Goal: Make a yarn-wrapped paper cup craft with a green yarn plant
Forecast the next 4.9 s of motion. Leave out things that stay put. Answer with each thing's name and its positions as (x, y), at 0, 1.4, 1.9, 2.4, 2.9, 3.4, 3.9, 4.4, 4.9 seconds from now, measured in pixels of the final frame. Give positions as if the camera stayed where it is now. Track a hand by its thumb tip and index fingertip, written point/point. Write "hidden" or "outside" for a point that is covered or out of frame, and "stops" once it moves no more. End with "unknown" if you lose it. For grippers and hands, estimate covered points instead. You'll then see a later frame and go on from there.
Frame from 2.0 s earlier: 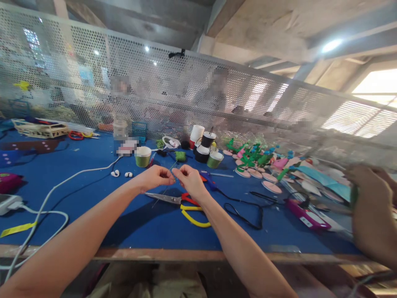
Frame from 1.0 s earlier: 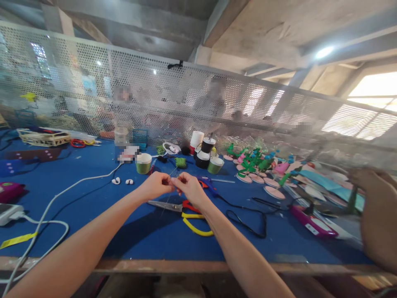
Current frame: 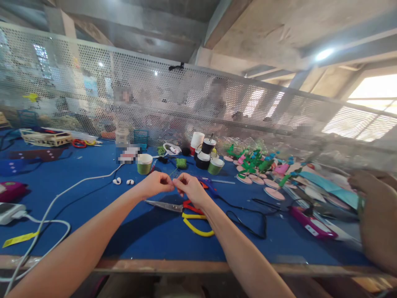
thin wire stem wrapped in green yarn: (171, 184) (171, 188) (171, 183) (171, 184) (169, 184) (172, 186) (168, 184) (174, 192) (165, 192)
right hand: (172, 180)/(177, 184) (171, 178)/(180, 186) (172, 177)/(180, 185) (172, 178)/(181, 185) (175, 178)/(180, 185) (175, 177)/(181, 185) (175, 177)/(180, 185) (178, 174)/(179, 187) (179, 175)/(174, 182)

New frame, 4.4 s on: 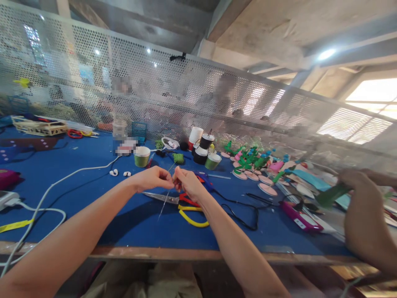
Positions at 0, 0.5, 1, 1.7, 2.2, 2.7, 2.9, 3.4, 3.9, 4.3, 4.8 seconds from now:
thin wire stem wrapped in green yarn: (171, 184) (162, 184) (168, 182) (168, 177) (171, 172) (170, 172) (170, 172) (170, 173) (166, 175) stops
left hand: (173, 186)/(168, 187) (167, 180)/(161, 182) (171, 183)/(168, 186) (176, 180)/(171, 183) (174, 169)/(170, 172) (172, 169)/(169, 171) (171, 171)/(169, 172) (172, 171)/(168, 172) (175, 183)/(172, 184) (174, 184)/(172, 184) (173, 179)/(168, 182)
right hand: (175, 166)/(175, 180) (176, 167)/(171, 174) (172, 172)/(176, 179) (171, 170)/(179, 179) (166, 176)/(169, 178) (165, 176)/(170, 179) (165, 176)/(169, 179) (165, 176)/(169, 179) (174, 170)/(176, 177) stops

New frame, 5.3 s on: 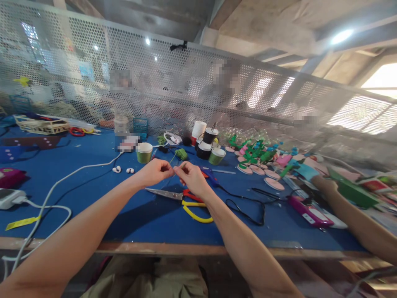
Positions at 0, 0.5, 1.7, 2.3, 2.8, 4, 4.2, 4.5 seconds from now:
left hand: (176, 172)/(169, 177) (176, 175)/(171, 178) (179, 177)/(173, 179) (175, 177)/(171, 180) (178, 178)/(174, 181) (177, 177)/(171, 179) (176, 178)/(172, 179) (177, 180)/(172, 182)

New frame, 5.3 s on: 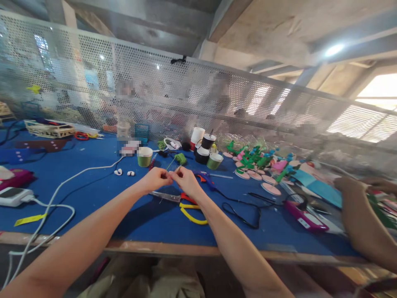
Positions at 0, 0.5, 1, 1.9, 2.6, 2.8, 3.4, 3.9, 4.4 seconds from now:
left hand: (175, 181)/(170, 183) (174, 170)/(170, 173) (173, 170)/(170, 171) (175, 178)/(174, 180) stops
right hand: (167, 173)/(175, 177) (167, 175)/(170, 178) (165, 177)/(170, 180) (175, 168)/(179, 173) stops

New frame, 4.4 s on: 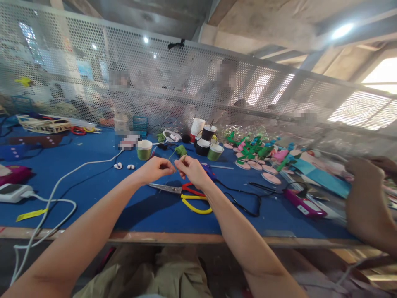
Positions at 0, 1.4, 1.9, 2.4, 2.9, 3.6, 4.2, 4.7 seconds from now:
left hand: (175, 171)/(174, 173) (175, 172)/(173, 174) (177, 173)/(174, 176) (178, 173)/(175, 174) (175, 162)/(171, 163) (174, 163)/(170, 163) (178, 172)/(173, 175) (175, 172)/(172, 174)
right hand: (174, 160)/(180, 166) (172, 161)/(180, 169) (174, 161)/(177, 167) (174, 159)/(179, 167) (168, 168)/(172, 170) (167, 168)/(172, 170) (172, 164)/(177, 170) (173, 161)/(178, 167)

